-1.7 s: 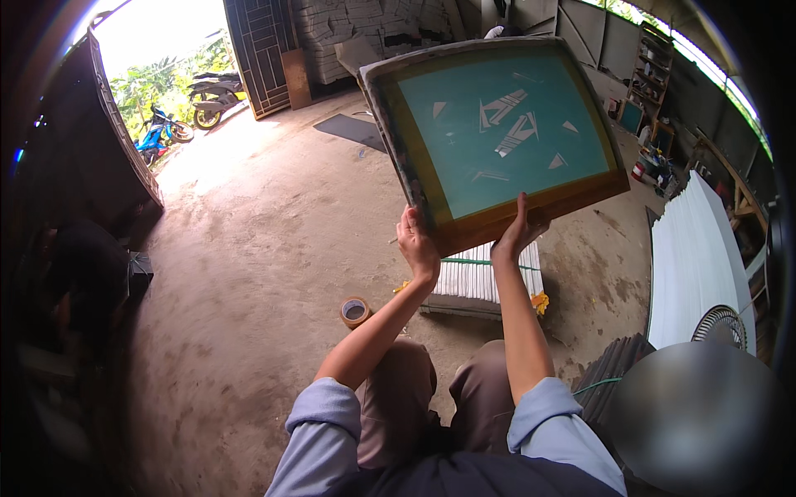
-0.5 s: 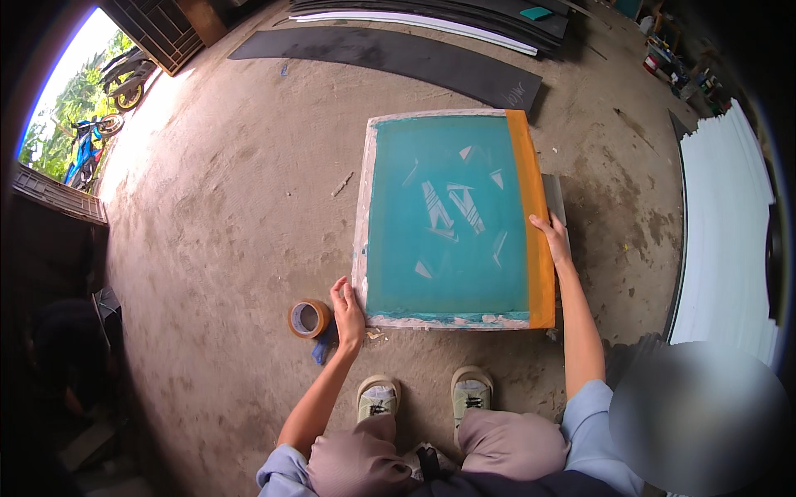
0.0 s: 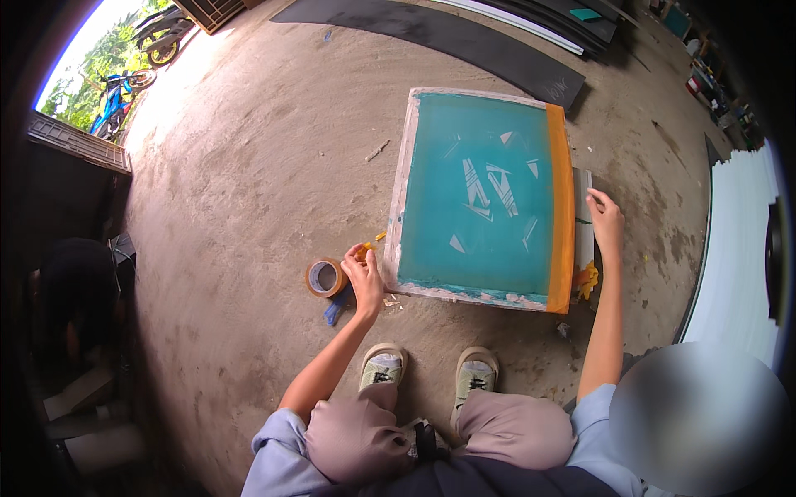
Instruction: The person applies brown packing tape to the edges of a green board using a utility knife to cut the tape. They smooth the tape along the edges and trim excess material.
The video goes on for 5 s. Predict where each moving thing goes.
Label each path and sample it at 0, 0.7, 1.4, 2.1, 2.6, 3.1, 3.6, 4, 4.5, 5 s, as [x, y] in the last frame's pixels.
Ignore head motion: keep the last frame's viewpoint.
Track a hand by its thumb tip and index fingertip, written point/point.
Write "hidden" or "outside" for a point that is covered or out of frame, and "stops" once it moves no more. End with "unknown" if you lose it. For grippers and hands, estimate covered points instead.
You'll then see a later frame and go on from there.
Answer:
small brown tape scrap: [364, 251] [370, 230] [397, 256] [394, 248] [407, 252] hidden hidden hidden [379, 273] [379, 273]
crumpled orange-brown tape wad: [587, 280] [587, 280] [587, 280] [587, 280] [587, 280] [587, 280] [591, 279] [613, 289] [582, 304] [304, 301]
left hand: [373, 249]/[364, 243] [334, 282]/[325, 254] [358, 263]/[357, 259] [365, 234]/[358, 227] [375, 258]/[379, 249] [501, 307]/[515, 290] [573, 276]/[581, 264] [584, 274]/[587, 271] [566, 308]/[570, 282] [305, 301]/[298, 290]
right hand: [589, 197]/[591, 189] [342, 263]/[340, 254] [376, 246]/[374, 235] [413, 225]/[412, 212] [474, 218]/[472, 209] [600, 289]/[606, 283] [593, 275]/[594, 271] [620, 295]/[620, 290] [580, 305]/[584, 295] [417, 288]/[420, 267]

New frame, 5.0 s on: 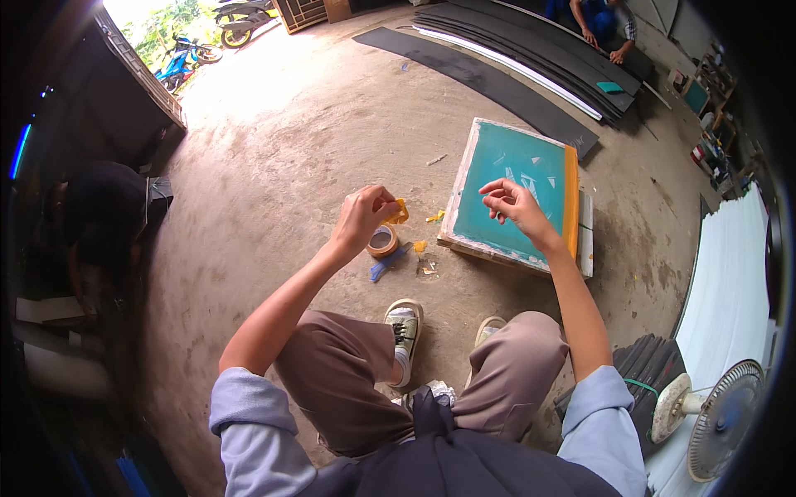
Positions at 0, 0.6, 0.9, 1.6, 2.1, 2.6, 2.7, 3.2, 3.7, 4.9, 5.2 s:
brown packing tape roll: [382, 242] [382, 242] [382, 242] [379, 243] [414, 199] [498, 218] [506, 229] [530, 232] [513, 257] [531, 240] [547, 239]
crumpled orange-brown tape wad: [396, 211] [406, 225] [403, 215] stops
left hand: [402, 206]/[395, 201] [405, 206]/[401, 198] [449, 240]/[442, 242] [391, 261]/[388, 248] [409, 222]/[408, 210] [455, 212]/[480, 202] [475, 233]/[493, 191] [492, 249]/[521, 202] [491, 237]/[499, 227] [532, 233]/[532, 210] [536, 271]/[534, 238]
right hand: [487, 201]/[486, 196] [467, 253]/[465, 232] [455, 274]/[446, 247] [481, 255]/[466, 243] [519, 247]/[511, 230] [507, 255]/[525, 194] [516, 260]/[536, 206] [539, 265]/[559, 213] [527, 284]/[537, 233] [549, 224]/[556, 221] [572, 219]/[579, 218]

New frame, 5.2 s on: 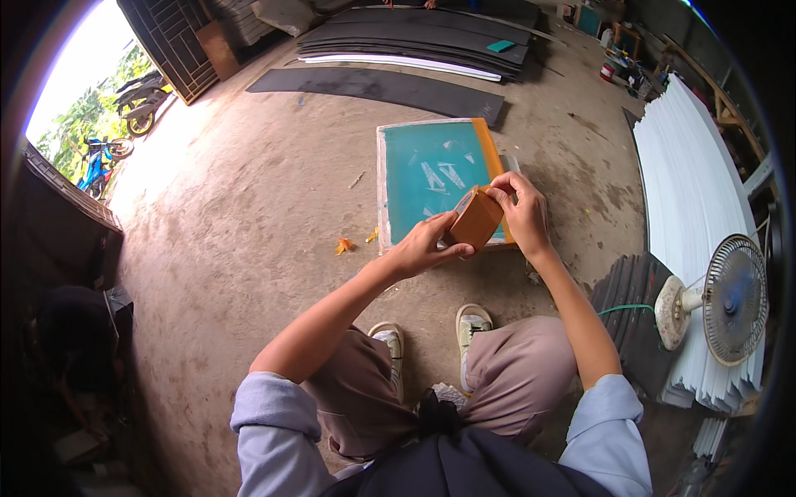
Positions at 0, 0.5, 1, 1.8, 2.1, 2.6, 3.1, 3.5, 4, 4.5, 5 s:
brown packing tape roll: [473, 220] [427, 227] [393, 237] [366, 244] [374, 246] [361, 248] [335, 247] [339, 250] stops
left hand: [474, 253]/[462, 223] [458, 226]/[428, 219] [411, 237]/[389, 237] [372, 232]/[358, 241] [382, 236]/[363, 245] [353, 225]/[360, 235] [345, 234]/[328, 245] [349, 238]/[330, 247] [347, 245]/[327, 253] stops
right hand: [490, 190]/[497, 187] [502, 198]/[509, 198] [501, 209]/[502, 213] [520, 197]/[522, 196] [532, 197]/[533, 196] [550, 195]/[552, 195] [544, 218]/[545, 219] [536, 230]/[537, 231] [533, 234]/[534, 235] stops

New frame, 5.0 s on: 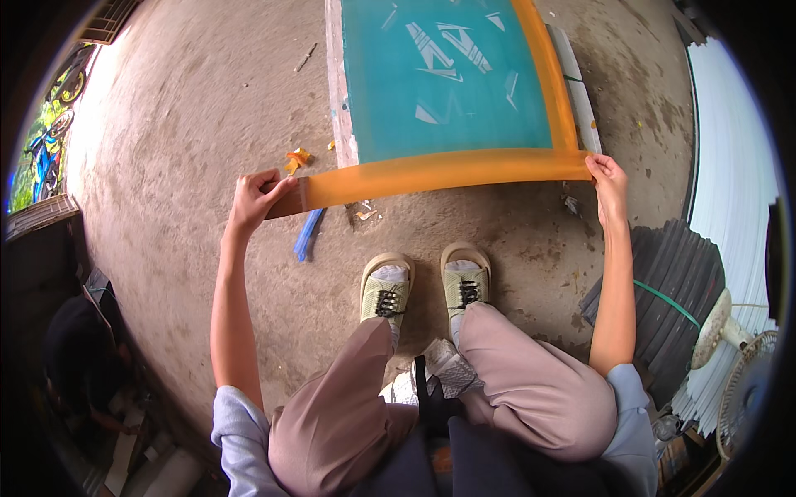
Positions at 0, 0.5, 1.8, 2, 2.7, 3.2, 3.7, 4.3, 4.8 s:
brown packing tape roll: [282, 198] [286, 195] [291, 194] [293, 193] [294, 194] [294, 194] [296, 194] [301, 194] [307, 191]
left hand: [295, 178]/[269, 193] [299, 176]/[274, 191] [301, 178]/[278, 189] [303, 178]/[279, 189] [302, 178]/[278, 190] [303, 177]/[278, 190] [304, 177]/[279, 190] [309, 175]/[292, 189] [315, 172]/[302, 183]
right hand: [587, 158]/[588, 157] [589, 158]/[588, 157] [584, 158]/[584, 157] [587, 156]/[585, 157] [591, 152]/[594, 156] [591, 152]/[595, 155] [590, 154]/[592, 155] [585, 154]/[590, 158] [557, 181]/[571, 140]

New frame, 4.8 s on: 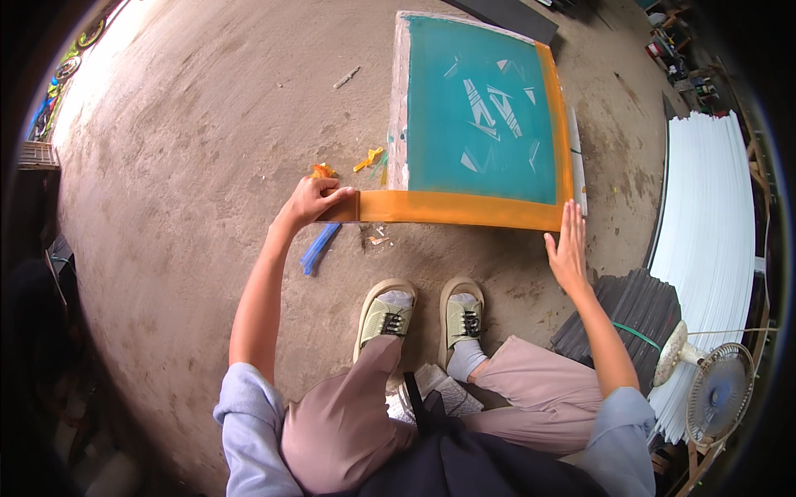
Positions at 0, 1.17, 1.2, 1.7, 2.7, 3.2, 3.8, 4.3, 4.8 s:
left hand: [351, 190]/[330, 197] [354, 195]/[327, 203] [355, 194]/[328, 202] [358, 191]/[327, 201] [353, 192]/[328, 199] [337, 192]/[314, 198] stops
right hand: [553, 234]/[571, 203] [522, 244]/[542, 211] [514, 242]/[536, 210] [404, 241]/[399, 203] [537, 249]/[551, 212] [588, 234]/[585, 227] [569, 212]/[560, 221] [557, 215]/[556, 218] [570, 228]/[576, 216]

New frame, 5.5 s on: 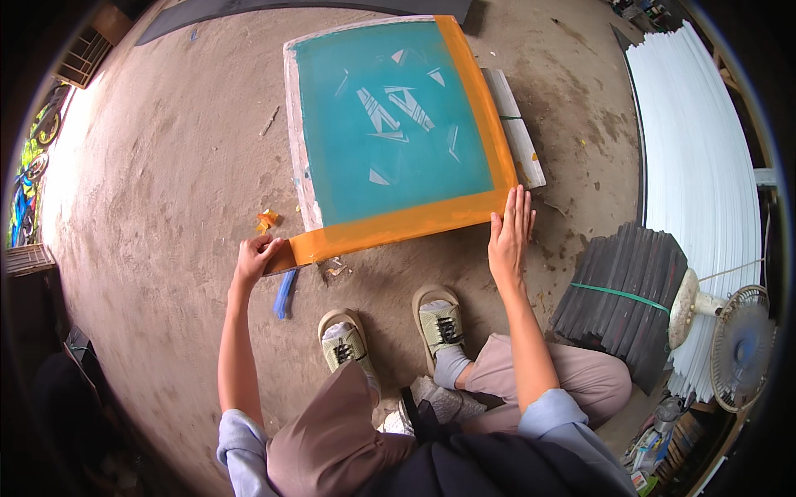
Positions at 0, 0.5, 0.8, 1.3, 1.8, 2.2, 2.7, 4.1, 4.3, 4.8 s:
brown packing tape roll: [277, 257] [282, 255] [289, 259] [283, 261] [266, 282] [294, 263] [275, 261] [241, 255] [246, 268] [240, 274]
blue utility knife: [286, 292] [286, 292] [286, 292] [281, 286] [275, 281] [357, 259] [347, 278] [356, 298] [405, 240] [423, 196]
left hand: [281, 239]/[264, 254] [288, 237]/[282, 246] [299, 236]/[302, 241] [292, 248]/[284, 236] [273, 281]/[266, 279] [301, 238]/[300, 228] [297, 239]/[285, 241] [268, 266]/[254, 256] [279, 275]/[260, 266] [304, 215]/[308, 235]
right hand: [496, 212]/[516, 188] [343, 278]/[340, 232] [336, 258]/[320, 215] [320, 258]/[291, 231] [291, 280]/[276, 249] [342, 255]/[342, 258] [330, 283]/[343, 275] [340, 297]/[351, 286] [383, 233]/[396, 233] [406, 183]/[416, 192]

